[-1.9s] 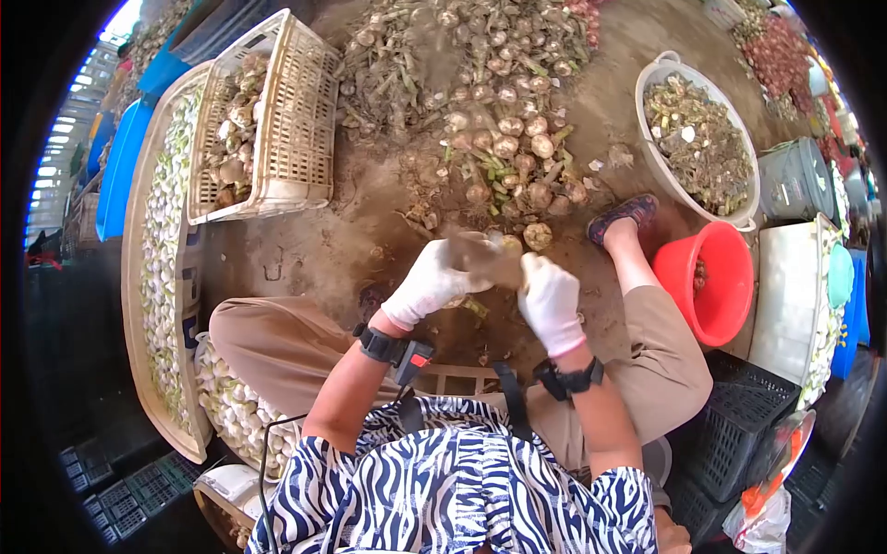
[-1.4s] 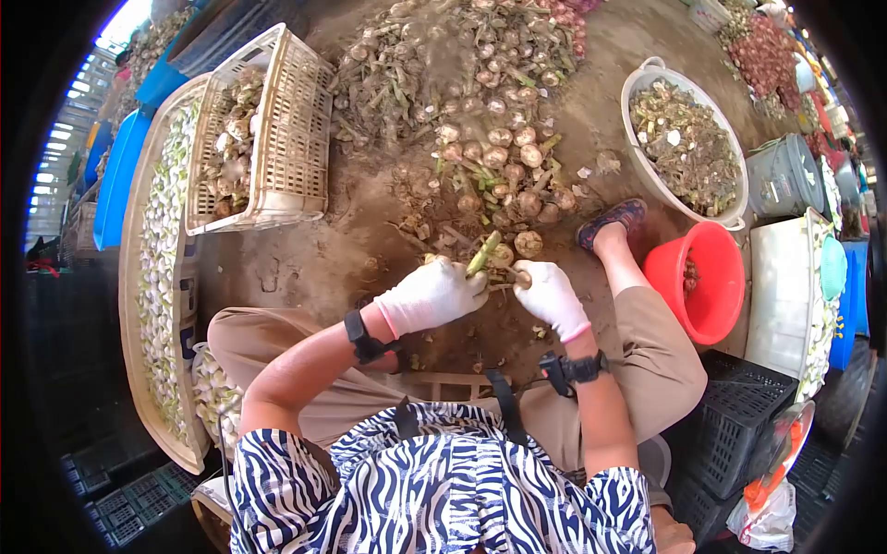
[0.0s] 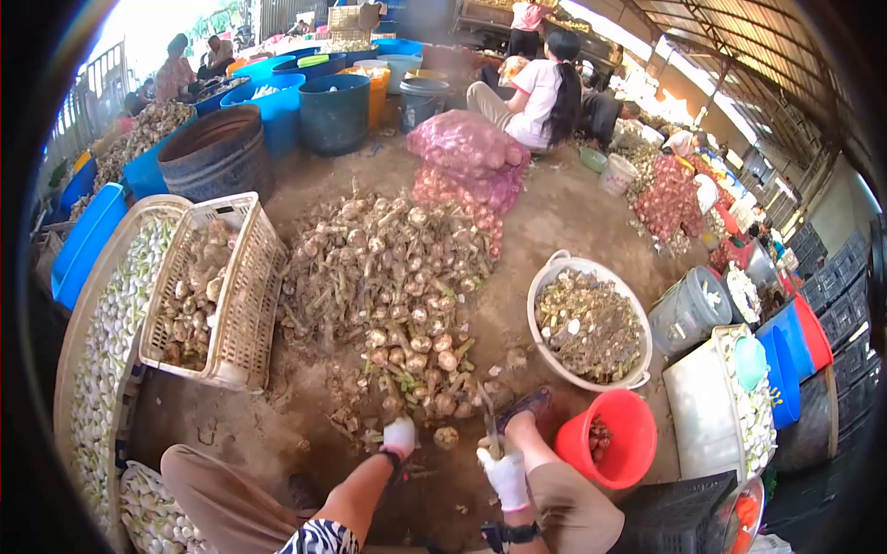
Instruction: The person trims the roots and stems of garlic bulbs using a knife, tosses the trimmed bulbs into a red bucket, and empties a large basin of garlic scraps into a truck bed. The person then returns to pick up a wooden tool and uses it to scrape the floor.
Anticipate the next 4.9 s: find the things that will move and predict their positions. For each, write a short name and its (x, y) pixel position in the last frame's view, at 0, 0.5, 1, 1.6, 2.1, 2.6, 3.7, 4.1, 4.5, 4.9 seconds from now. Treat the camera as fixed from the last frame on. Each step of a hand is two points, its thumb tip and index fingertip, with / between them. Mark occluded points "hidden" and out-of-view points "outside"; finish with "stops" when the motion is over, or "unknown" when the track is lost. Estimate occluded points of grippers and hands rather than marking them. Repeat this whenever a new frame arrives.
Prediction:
cleaver with wooden handle: (489, 418) (401, 466) (394, 476) (420, 443) (475, 423) (397, 461) (423, 442) (526, 412) (532, 414) (406, 459)
garlic bulb with thick green stem: hidden (416, 444) (395, 457) (362, 456) hidden hidden hidden hidden hidden hidden
small garlic bulb with pale stem: hidden hidden hidden hidden hidden (401, 447) (381, 447) hidden hidden hidden
large round garlic bulb: (445, 438) (445, 438) (445, 438) (445, 438) (445, 438) (445, 438) (445, 438) (445, 438) (437, 419) (416, 438)
left hand: (413, 437)/(409, 421) (421, 463)/(415, 424) (401, 482)/(393, 445) (352, 441)/(366, 431) (400, 456)/(388, 451) (406, 464)/(402, 438) (387, 446)/(386, 433) (440, 455)/(452, 442) (441, 428)/(440, 419) (418, 457)/(413, 425)
right hand: (481, 449)/(482, 446) (438, 474)/(439, 471) (439, 473)/(439, 468) (429, 470)/(428, 465) (459, 455)/(460, 450) (428, 476)/(429, 470) (429, 472)/(428, 469) (493, 443)/(495, 437) (499, 446)/(501, 439) (442, 471)/(443, 467)

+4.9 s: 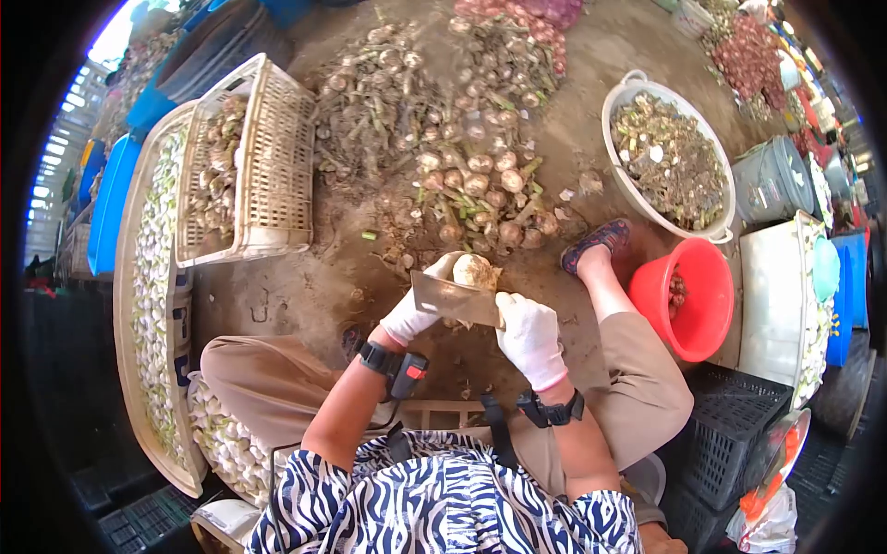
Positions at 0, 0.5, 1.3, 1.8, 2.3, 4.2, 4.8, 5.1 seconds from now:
cleaver with wooden handle: (460, 301) (439, 327) (447, 321) (452, 296) (499, 257) hidden (411, 318) (411, 318)
large round garlic bulb: (473, 273) (424, 303) (419, 312) (427, 313) (245, 165) hidden hidden hidden
handful of garlic scraps: hidden hidden hidden hidden (442, 297) (661, 148) hidden hidden
left hand: (475, 298)/(469, 256) (429, 320)/(429, 289) (420, 351)/(432, 307) (424, 342)/(444, 324) (249, 203)/(263, 180) (643, 127)/(645, 99) (611, 56)/(600, 64) (632, 44)/(627, 48)
right hand: (502, 315)/(504, 311) (475, 323)/(470, 314) (490, 318)/(485, 307) (486, 316)/(484, 311) (507, 294)/(511, 286) (656, 161)/(686, 152) (759, 207)/(758, 216) (748, 224)/(747, 241)

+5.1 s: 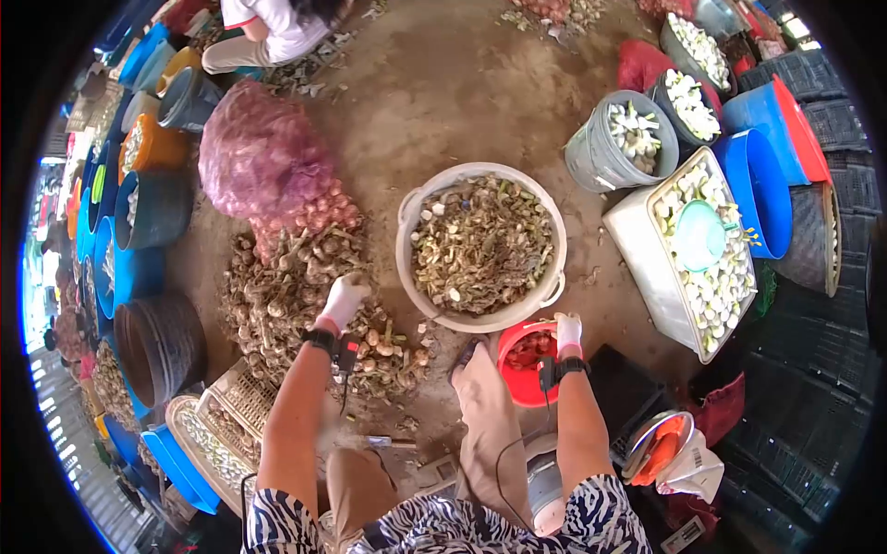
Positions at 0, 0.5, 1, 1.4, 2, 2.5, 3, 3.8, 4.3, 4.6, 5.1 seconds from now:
large white two-handled scrap basin: (481, 247) (481, 244) (484, 227) (458, 99) outside outside hidden hidden hidden hidden hidden
left hand: (368, 287)/(368, 280) (402, 219)/(397, 214) (407, 208)/(406, 213) (337, 80)/(341, 86) outside unknown
right hand: (553, 314)/(566, 311) (536, 307)/(535, 307) (551, 279)/(543, 286) (611, 175)/(603, 187) outside unknown

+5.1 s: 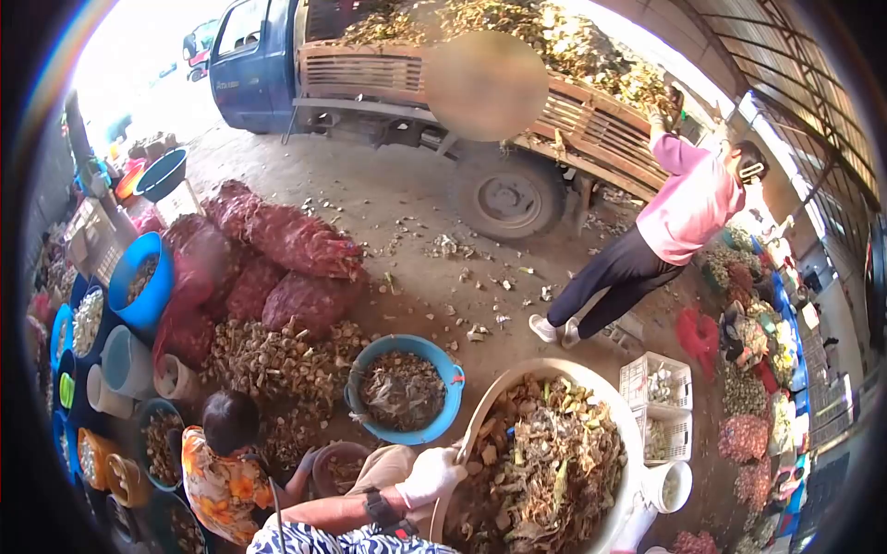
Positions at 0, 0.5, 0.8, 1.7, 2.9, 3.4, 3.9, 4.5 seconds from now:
large white two-handled scrap basin: (538, 464) (542, 394) (522, 341) (468, 203) (363, 35) (353, 31) (352, 33) (345, 0)
left hand: (464, 470)/(460, 467) (464, 398)/(460, 400) (448, 360)/(450, 362) (419, 231)/(421, 232) (302, 27)/(302, 27) (309, 25)/(309, 25) (306, 20)/(306, 19) (340, 30)/(337, 30)
right hand: (640, 489)/(636, 491) (646, 395)/(642, 401) (614, 326)/(611, 335) (498, 170)/(500, 175) (393, 2)/(395, 2) outside/(395, 1) (373, 25)/(366, 18) outside

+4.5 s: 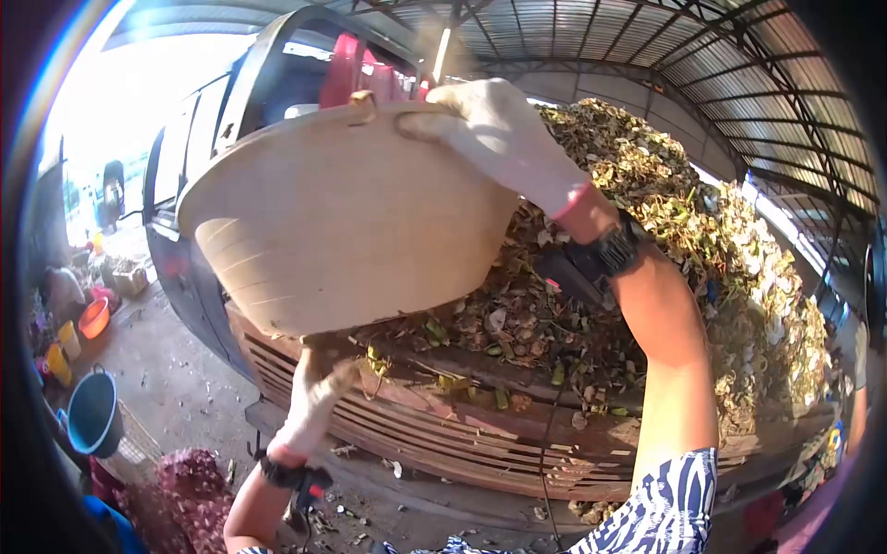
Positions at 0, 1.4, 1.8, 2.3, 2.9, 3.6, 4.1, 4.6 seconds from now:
large white two-handled scrap basin: (353, 222) (470, 125) (442, 103) (525, 115) (829, 467) hidden hidden hidden
left hand: (351, 371)/(335, 331) (409, 114)/(416, 119) (377, 130)/(381, 138) (433, 95)/(444, 90) (806, 363)/(805, 368) unknown
right hand: (406, 128)/(425, 125) (539, 133)/(540, 126) (508, 111)/(516, 113) (644, 100)/(631, 91) unknown

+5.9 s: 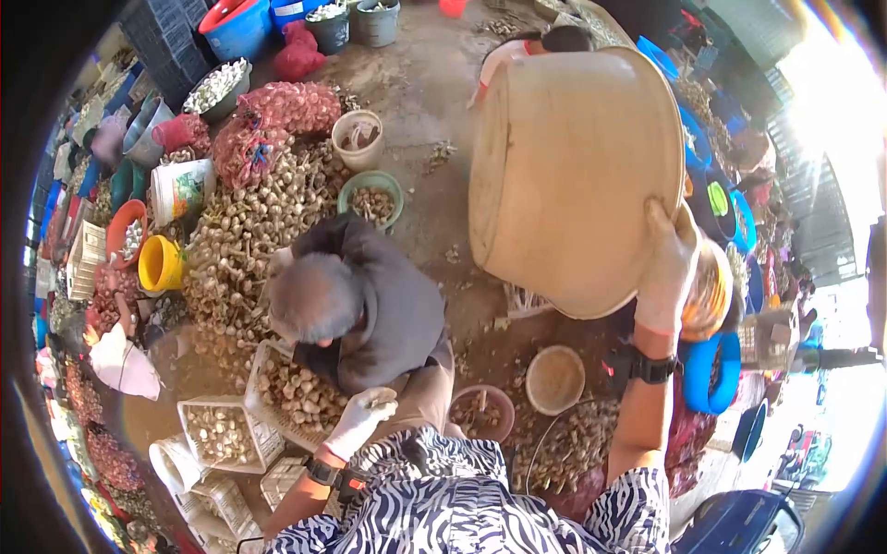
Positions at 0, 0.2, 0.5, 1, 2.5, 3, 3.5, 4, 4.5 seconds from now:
large white two-handled scrap basin: (578, 180) (549, 93) (486, 49) (414, 63) (500, 47) (482, 51) (472, 34) (485, 42) (485, 42)
left hand: (392, 407)/(395, 398) (430, 320)/(434, 310) (394, 213)/(398, 204) (387, 52)/(389, 57) outside outside outside outside outside
right hand: (651, 203)/(646, 194) (598, 55)/(594, 53) outside outside outside (498, 5)/(500, 8) outside outside/(515, 1) outside/(505, 1)

